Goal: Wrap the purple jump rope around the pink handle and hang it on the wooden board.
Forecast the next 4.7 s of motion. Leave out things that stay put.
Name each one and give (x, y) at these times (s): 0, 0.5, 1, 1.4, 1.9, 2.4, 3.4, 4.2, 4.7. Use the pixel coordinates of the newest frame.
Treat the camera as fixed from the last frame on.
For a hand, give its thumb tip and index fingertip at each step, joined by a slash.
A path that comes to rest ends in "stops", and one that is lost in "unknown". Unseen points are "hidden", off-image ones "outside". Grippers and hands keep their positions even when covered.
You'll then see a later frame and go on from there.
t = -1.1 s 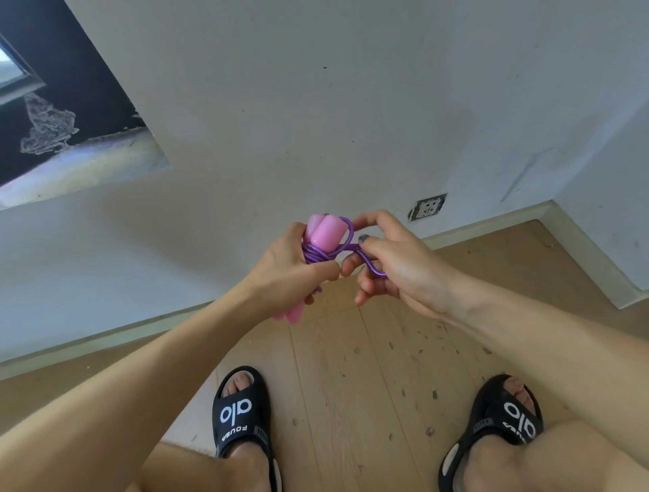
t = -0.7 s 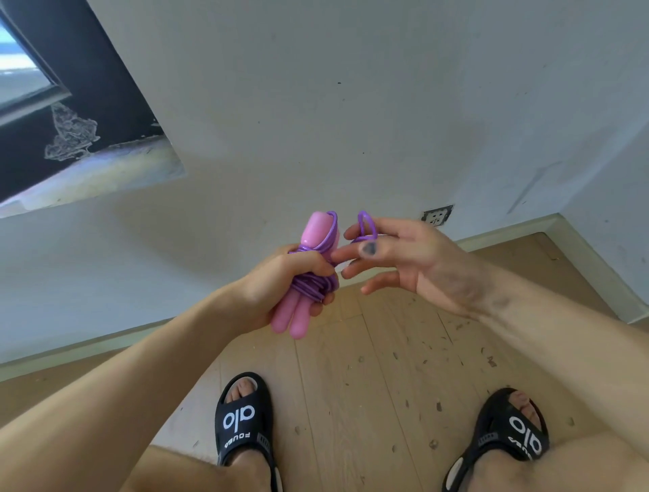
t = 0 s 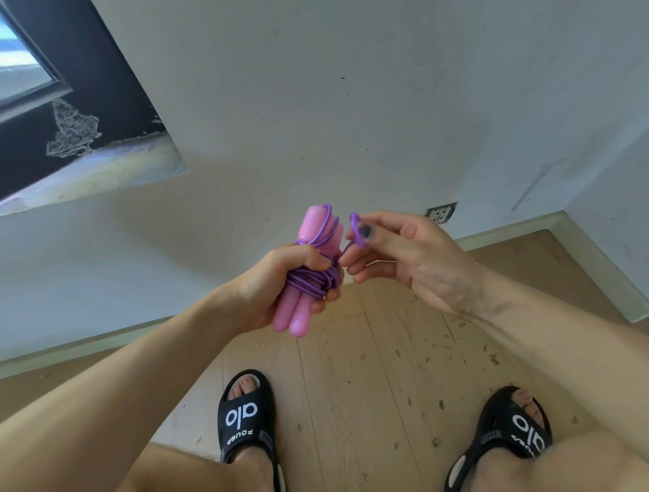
purple jump rope with pink handles: (311, 272) (311, 267) (315, 267) (328, 277) (326, 275) (321, 274) (321, 270) (341, 252) (340, 251)
left hand: (326, 268)/(340, 272) (328, 258)/(345, 259) (332, 260)/(354, 257) (346, 275)/(365, 283) (344, 294)/(347, 292) (337, 295)/(336, 285) (339, 292)/(336, 273) (357, 255)/(326, 247) (328, 256)/(315, 240)
right hand: (356, 225)/(345, 236) (357, 226)/(343, 221) (360, 222)/(361, 236) (354, 257)/(376, 285) (366, 270)/(377, 283) (368, 239)/(360, 278) (358, 250)/(352, 253) (342, 229)/(360, 263) (366, 254)/(363, 257)

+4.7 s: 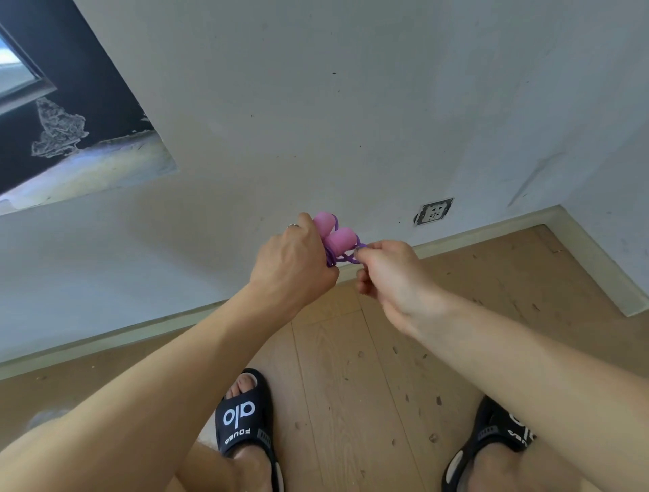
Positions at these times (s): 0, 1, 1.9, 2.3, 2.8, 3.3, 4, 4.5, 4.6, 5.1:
purple jump rope with pink handles: (334, 250) (327, 253) (408, 280) (510, 245) outside hidden hidden hidden hidden hidden
left hand: (322, 255)/(308, 239) (332, 265)/(331, 276) (391, 251)/(391, 210) (524, 131)/(511, 139) outside unknown
right hand: (360, 253)/(357, 256) (340, 240)/(350, 266) (395, 210)/(398, 223) (558, 68)/(557, 104) outside unknown

